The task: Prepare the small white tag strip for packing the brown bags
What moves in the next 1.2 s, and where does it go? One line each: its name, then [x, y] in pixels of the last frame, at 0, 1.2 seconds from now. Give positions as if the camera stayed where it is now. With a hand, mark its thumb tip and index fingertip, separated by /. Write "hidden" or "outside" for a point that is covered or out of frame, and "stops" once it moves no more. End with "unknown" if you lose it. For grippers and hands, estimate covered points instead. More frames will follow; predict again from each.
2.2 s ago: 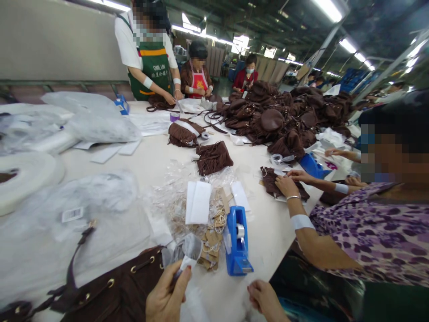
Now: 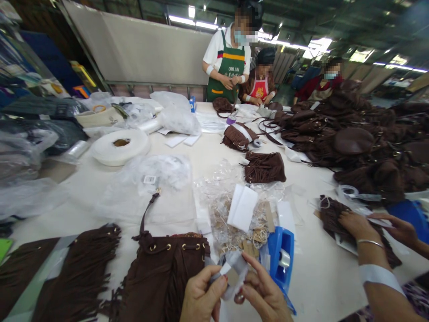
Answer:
left hand: [226, 276]/[231, 281] [237, 285]/[240, 287]
right hand: [249, 290]/[244, 256] [247, 289]/[237, 285]

